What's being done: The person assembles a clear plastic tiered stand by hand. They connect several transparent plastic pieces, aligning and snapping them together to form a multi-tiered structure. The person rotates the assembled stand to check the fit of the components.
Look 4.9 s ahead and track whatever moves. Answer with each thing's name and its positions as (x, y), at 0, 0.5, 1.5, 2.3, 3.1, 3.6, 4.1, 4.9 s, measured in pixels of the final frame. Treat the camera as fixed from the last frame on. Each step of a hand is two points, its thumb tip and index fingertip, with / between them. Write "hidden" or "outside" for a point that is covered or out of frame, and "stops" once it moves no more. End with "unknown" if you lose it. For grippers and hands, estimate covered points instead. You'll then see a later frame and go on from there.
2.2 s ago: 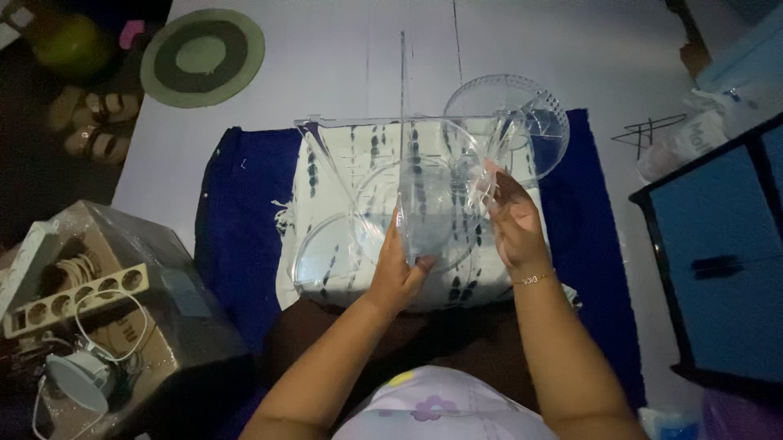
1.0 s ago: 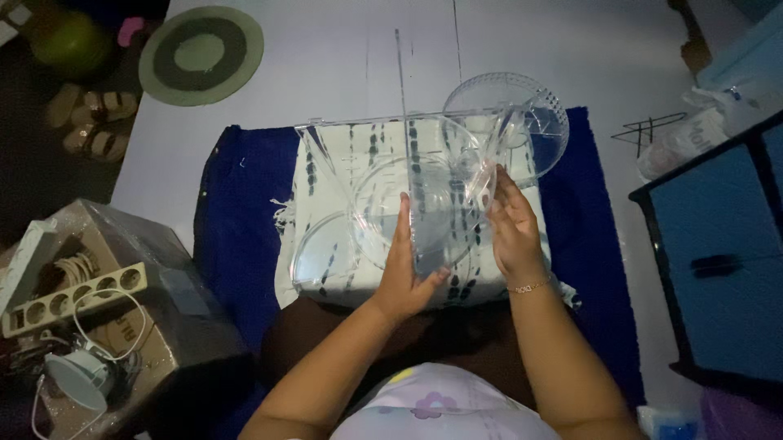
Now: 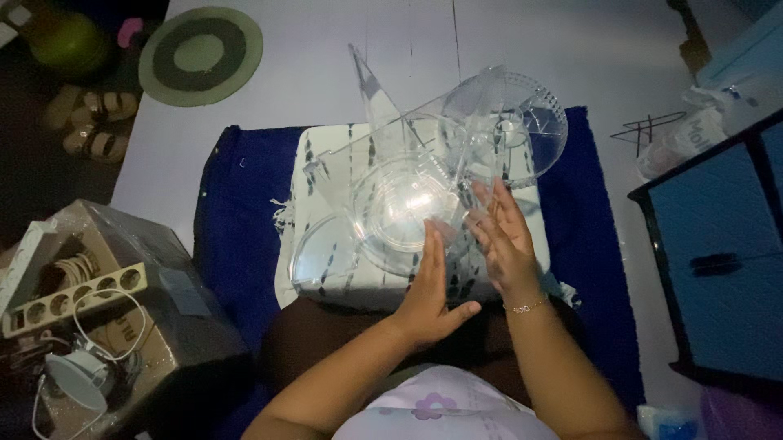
clear plastic quarter-round shelf: (327, 255) (327, 255) (327, 255) (327, 253) (328, 253) (332, 248) (325, 259) (380, 313)
left hand: (479, 306)/(434, 231) (490, 323)/(468, 247) (387, 355)/(394, 342) (310, 240)/(302, 228) (296, 238)/(296, 231) (297, 233)/(299, 223) (286, 240)/(283, 233) (344, 291)/(341, 289)
right hand: (484, 217)/(496, 179) (469, 234)/(488, 186) (474, 229)/(488, 197) (487, 240)/(491, 216) (488, 238)/(489, 221) (487, 241)/(487, 224) (479, 243)/(479, 227) (436, 290)/(433, 278)

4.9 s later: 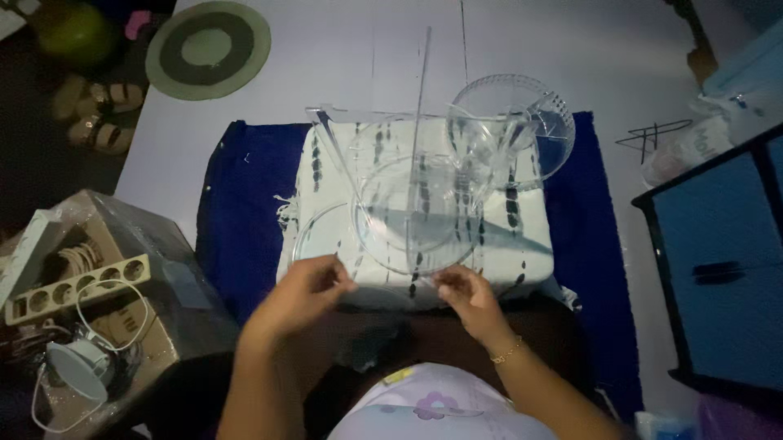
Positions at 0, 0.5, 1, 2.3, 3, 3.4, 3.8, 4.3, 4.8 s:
clear plastic quarter-round shelf: (385, 312) (407, 311) (422, 319) (491, 225) (455, 225) (446, 218) (444, 214) stops
left hand: (350, 289)/(347, 287) (400, 290)/(390, 287) (419, 293)/(408, 289) (439, 250)/(400, 192) (412, 249)/(420, 234) (414, 251)/(419, 222) stops
right hand: (441, 290)/(438, 278) (436, 271)/(437, 251) (431, 304)/(433, 281) (526, 233)/(524, 227) (471, 257)/(484, 245) (454, 253)/(473, 241) (446, 250)/(462, 233) (441, 251)/(459, 237) (440, 246)/(458, 228)

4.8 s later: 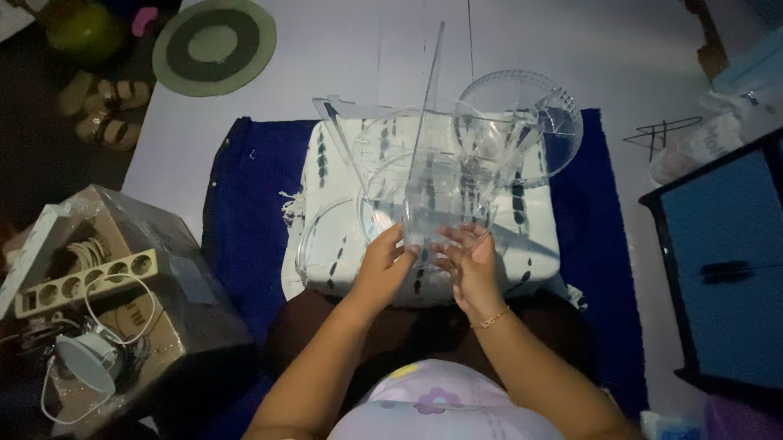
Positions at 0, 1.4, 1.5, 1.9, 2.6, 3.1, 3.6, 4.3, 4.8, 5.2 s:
right hand: (444, 244)/(463, 226) (447, 245)/(464, 222) (447, 244)/(465, 220) (447, 238)/(465, 215) (450, 235)/(467, 215) (450, 238)/(468, 215) (451, 238)/(467, 213) stops

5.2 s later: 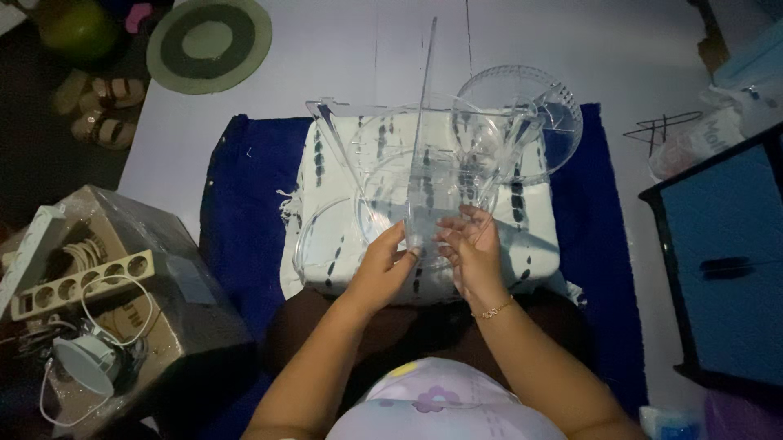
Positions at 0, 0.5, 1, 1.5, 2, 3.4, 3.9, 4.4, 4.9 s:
left hand: (417, 251)/(423, 221) (421, 253)/(413, 215) (428, 266)/(411, 210) (427, 265)/(418, 215) (424, 260)/(424, 220) (419, 258)/(413, 224) (423, 261)/(414, 225) (432, 263)/(431, 214) (435, 262)/(415, 193)
right hand: (444, 232)/(461, 207) (490, 206)/(494, 196) (503, 200)/(499, 184) (495, 212)/(496, 194) (494, 209)/(497, 190) (472, 239)/(486, 184) (472, 236)/(498, 167) (550, 185)/(508, 151) (525, 203)/(524, 146)

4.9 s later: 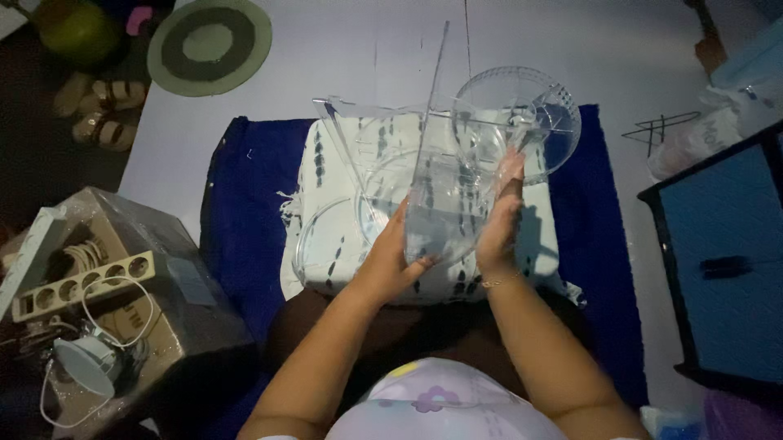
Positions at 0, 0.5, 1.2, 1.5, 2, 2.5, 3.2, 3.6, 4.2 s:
clear plastic quarter-round shelf: (451, 191) (455, 188) (462, 174) (467, 162) (470, 149) hidden hidden hidden hidden
clear plastic quarter-round shelf: (333, 243) (333, 243) (333, 243) (333, 243) (333, 243) (333, 243) (332, 246) (326, 258) (300, 262)
left hand: (434, 262)/(415, 193) (430, 239)/(410, 188) (439, 267)/(429, 203) (447, 270)/(438, 206) (463, 279)/(459, 225) (361, 273)/(361, 273) (300, 239)/(302, 227) (292, 245)/(292, 239) (258, 249)/(260, 229)
right hand: (524, 203)/(523, 146) (524, 200)/(510, 153) (514, 222)/(510, 171) (502, 223)/(495, 171) (475, 210)/(478, 190) (484, 200)/(484, 195) (482, 201)/(486, 200) (480, 202)/(481, 198) (478, 203)/(479, 198)

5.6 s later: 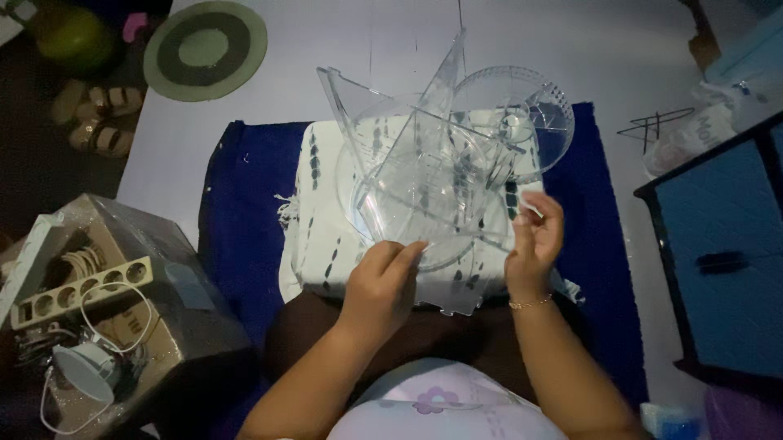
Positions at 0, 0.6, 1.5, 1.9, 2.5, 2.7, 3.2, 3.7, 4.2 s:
clear plastic quarter-round shelf: (459, 266) (459, 259) (456, 249) (461, 246) (497, 234) (510, 233) (513, 231) (504, 231) (475, 234)
left hand: (411, 265)/(421, 244) (389, 251)/(375, 234) (390, 228)/(387, 208) (402, 237)/(394, 211) (441, 262)/(439, 210) (448, 263)/(448, 216) (445, 266)/(446, 239) (436, 276)/(419, 251) (404, 256)/(391, 237)
right hand: (519, 215)/(530, 195) (474, 273)/(474, 264) (470, 266)/(478, 247) (470, 266)/(481, 243) (496, 251)/(509, 233) (510, 249)/(522, 228) (515, 241)/(528, 225) (508, 247)/(519, 227) (486, 259)/(496, 238)

